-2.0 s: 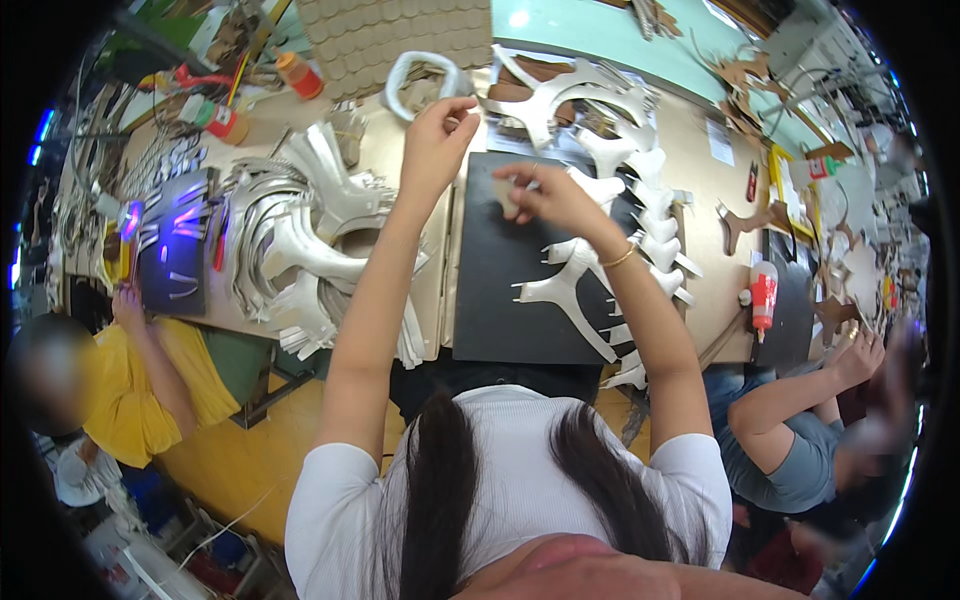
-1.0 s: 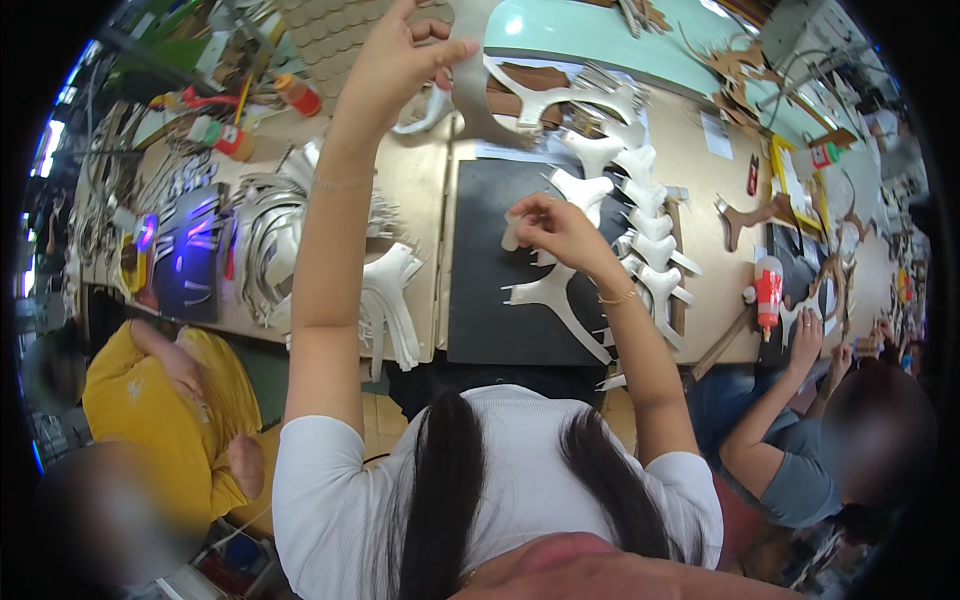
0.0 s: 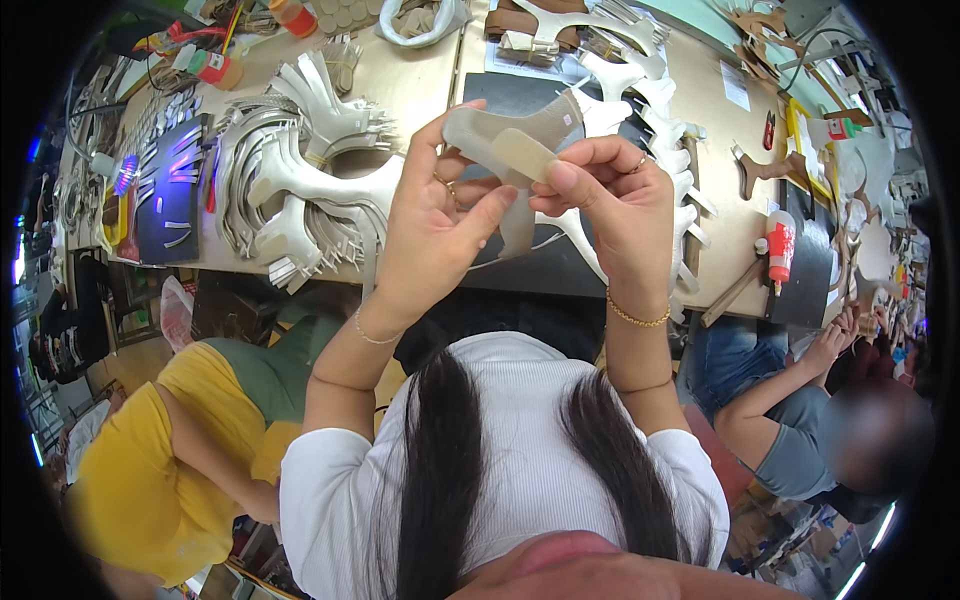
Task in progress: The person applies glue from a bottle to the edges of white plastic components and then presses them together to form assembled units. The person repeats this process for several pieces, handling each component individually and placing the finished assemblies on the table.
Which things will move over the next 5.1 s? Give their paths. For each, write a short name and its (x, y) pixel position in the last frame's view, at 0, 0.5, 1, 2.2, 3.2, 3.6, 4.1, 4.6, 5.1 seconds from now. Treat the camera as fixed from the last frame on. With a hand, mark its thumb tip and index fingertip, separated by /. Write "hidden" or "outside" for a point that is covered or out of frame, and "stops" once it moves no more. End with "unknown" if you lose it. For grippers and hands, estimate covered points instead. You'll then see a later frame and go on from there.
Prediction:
white branched shoe-upper piece: (533, 132) (538, 142) (533, 140) (538, 152) (559, 170) (369, 162) (310, 183) stops
white branched shoe-upper piece: (555, 22) (555, 22) (555, 22) (555, 22) (555, 22) (555, 22) (555, 22) (539, 30) outside
beige oval pad: (525, 153) (504, 155) (498, 154) (499, 143) (519, 159) (322, 154) (284, 174) (260, 187) (260, 187)
beige oval pad: (526, 139) (526, 139) (526, 139) (526, 139) (526, 139) (526, 139) (523, 137) (592, 161) (634, 130)
left hand: (510, 193)/(470, 108) (520, 208)/(493, 126) (508, 185)/(501, 140) (476, 131)/(500, 131) (498, 155)/(516, 164) (290, 175)/(314, 169) (269, 125)/(220, 133) (617, 41)/(613, 24) outside
right hand: (558, 167)/(556, 158) (539, 165)/(542, 156) (529, 160)/(533, 151) (529, 168)/(532, 148) (537, 175)/(538, 155) (533, 156)/(535, 122) (529, 145)/(542, 132) (589, 164)/(585, 152) (644, 143)/(638, 129)

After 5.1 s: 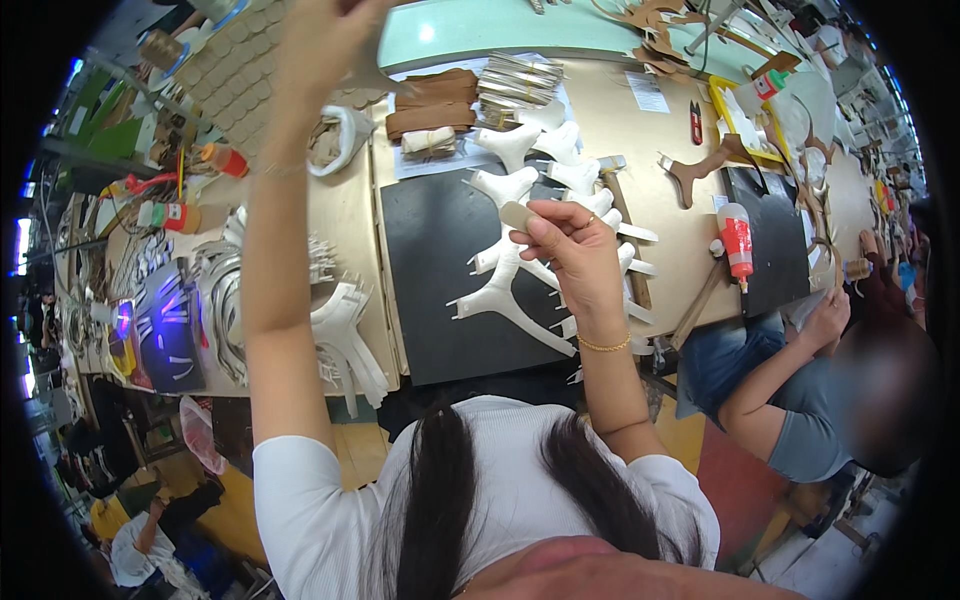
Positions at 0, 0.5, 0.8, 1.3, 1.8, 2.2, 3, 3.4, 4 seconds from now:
white branched shoe-upper piece: (365, 67) (397, 258) (436, 273) (441, 287) (444, 296) (444, 304) (473, 309) stops
beige oval pad: (518, 216) (435, 292) (406, 317) (401, 326) (403, 327) (397, 321) (418, 329) stops
left hand: (381, 1)/outside (395, 309)/(384, 275) (415, 337)/(398, 291) (422, 349)/(410, 303) (393, 344)/(413, 314) (376, 329)/(408, 306) (399, 347)/(410, 335) (406, 344)/(410, 338) (403, 335)/(410, 329)
right hand: (535, 221)/(530, 206) (457, 302)/(463, 284) (430, 321)/(434, 307) (424, 327)/(428, 313) (426, 329)/(432, 314) (438, 333)/(454, 297) (430, 347)/(432, 329) (431, 342)/(437, 329) (444, 340)/(451, 297)

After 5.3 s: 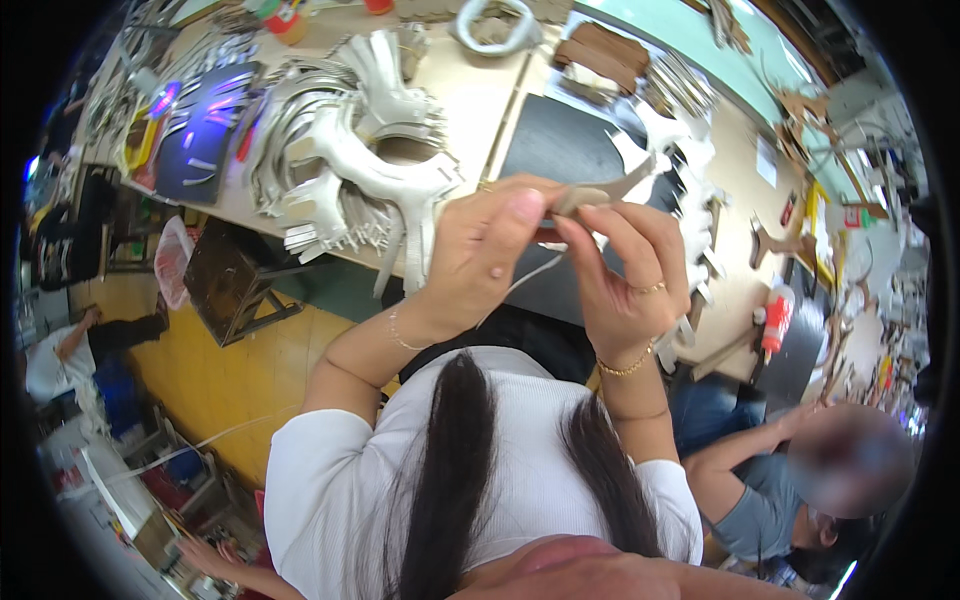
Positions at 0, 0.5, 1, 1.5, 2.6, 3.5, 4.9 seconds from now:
white branched shoe-upper piece: (612, 189) (621, 191) (621, 196) (604, 220) (368, 146) (340, 162) (340, 162)
white branched shoe-upper piece: (638, 154) (638, 154) (638, 154) (638, 154) (638, 154) (645, 169) (540, 155)
beige oval pad: (581, 199) hidden hidden hidden (313, 142) (301, 154) (301, 154)
beige oval pad: hidden hidden hidden hidden (678, 233) (734, 283) (537, 197)
left hand: (528, 191)/(577, 200) (574, 208)/(575, 223) (574, 211)/(568, 230) (579, 218)/(581, 221) (297, 150)/(310, 144) (614, 188)/(623, 161) (518, 192)/(512, 143)
right hand: (568, 226)/(596, 213) (584, 211)/(608, 214) (586, 212)/(606, 210) (602, 209)/(608, 206) (711, 238)/(708, 232) (759, 292)/(748, 285) (563, 211)/(565, 196)

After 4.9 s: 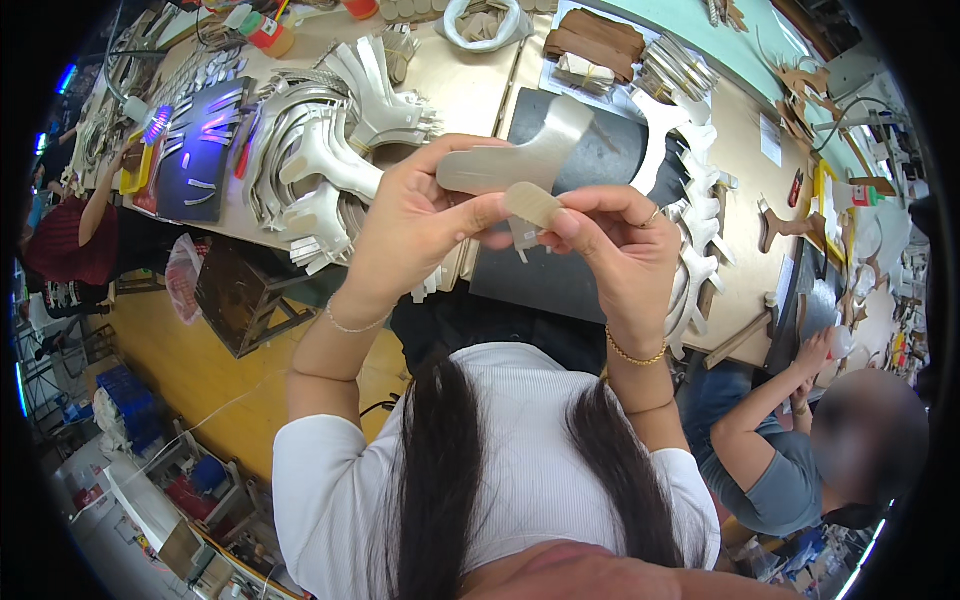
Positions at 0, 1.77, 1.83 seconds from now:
white branched shoe-upper piece: (533, 162) (549, 213) (557, 214)
beige oval pad: (534, 204) (507, 205) (509, 207)
left hand: (513, 201)/(506, 148) (499, 191)/(536, 181) (502, 192)/(538, 182)
right hand: (562, 217)/(562, 201) (572, 227)/(611, 214) (567, 230)/(600, 211)

